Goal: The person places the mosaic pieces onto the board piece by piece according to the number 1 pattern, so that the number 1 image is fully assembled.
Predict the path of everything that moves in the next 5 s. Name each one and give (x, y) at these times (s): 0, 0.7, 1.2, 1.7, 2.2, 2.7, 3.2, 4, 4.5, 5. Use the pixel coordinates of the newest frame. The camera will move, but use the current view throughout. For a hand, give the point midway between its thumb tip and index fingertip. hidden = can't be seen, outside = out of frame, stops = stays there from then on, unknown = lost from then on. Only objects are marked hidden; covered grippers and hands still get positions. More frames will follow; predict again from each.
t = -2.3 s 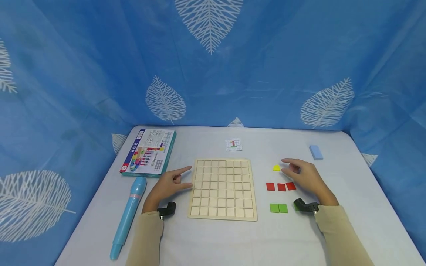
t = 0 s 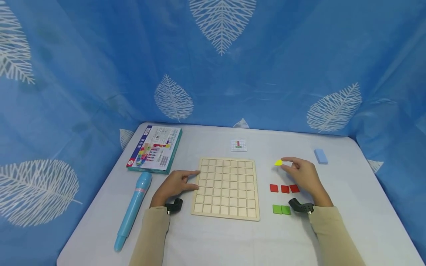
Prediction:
yellow mosaic piece: (279, 163) (254, 156) (240, 159) (229, 161) (221, 164) (219, 168) stops
right hand: (283, 164) (258, 156) (243, 160) (232, 161) (225, 164) (222, 167) (222, 168) (222, 168) (230, 164) (255, 173)

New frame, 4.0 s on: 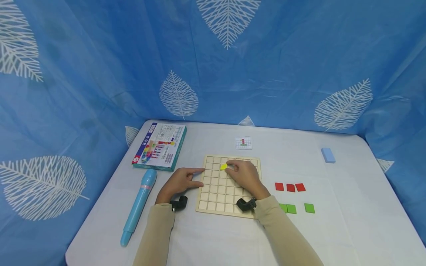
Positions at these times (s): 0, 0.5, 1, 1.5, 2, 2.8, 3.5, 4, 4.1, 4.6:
red square tile: (280, 187) (280, 187) (280, 187) (280, 187) (280, 186) (279, 187) (279, 185) (280, 184) (279, 183) (270, 177)
right hand: (227, 166) (235, 162) (261, 171) (280, 183) (285, 186) (285, 188) (285, 188) (284, 186) (283, 185) (274, 179)

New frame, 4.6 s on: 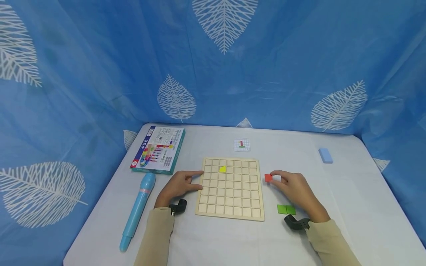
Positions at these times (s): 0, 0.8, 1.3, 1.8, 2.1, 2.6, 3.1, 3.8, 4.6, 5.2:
red square tile: (268, 178) (246, 176) (237, 172) (232, 170) stops
right hand: (273, 180) (249, 177) (239, 173) (235, 171) (233, 170) (233, 169) (232, 169) (237, 172) (274, 183) (304, 187)

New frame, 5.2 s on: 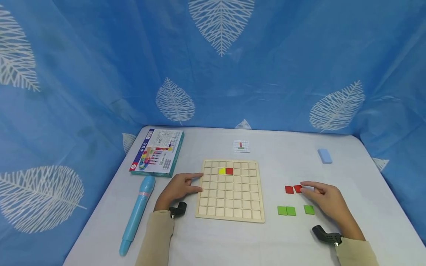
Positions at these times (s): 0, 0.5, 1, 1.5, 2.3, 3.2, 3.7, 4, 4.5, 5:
red square tile: (289, 190) (289, 190) (289, 190) (290, 190) (291, 189) (283, 184) (268, 179) (260, 179) (247, 180) (241, 179)
right hand: (304, 187) (299, 190) (296, 190) (296, 191) (296, 189) (289, 186) (274, 181) (265, 181) (252, 182) (245, 180)

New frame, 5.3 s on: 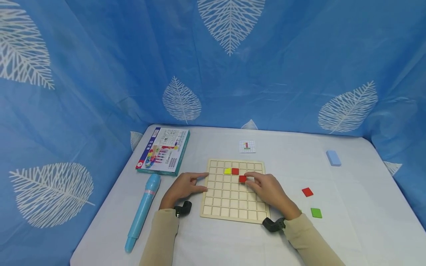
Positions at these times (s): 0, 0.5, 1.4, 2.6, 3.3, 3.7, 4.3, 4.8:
right hand: (246, 180) (240, 179) (238, 179) (243, 180) (294, 186) (309, 194) (315, 198) (314, 198)

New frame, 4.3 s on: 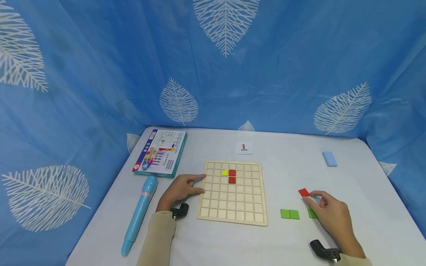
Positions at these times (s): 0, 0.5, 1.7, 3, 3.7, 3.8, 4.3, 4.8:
red square tile: (304, 193) (304, 192) (305, 191) (302, 188) (291, 189) (289, 189) (276, 184) (261, 186)
right hand: (311, 199) (310, 199) (312, 195) (307, 192) (297, 192) (295, 192) (282, 188) (266, 189)

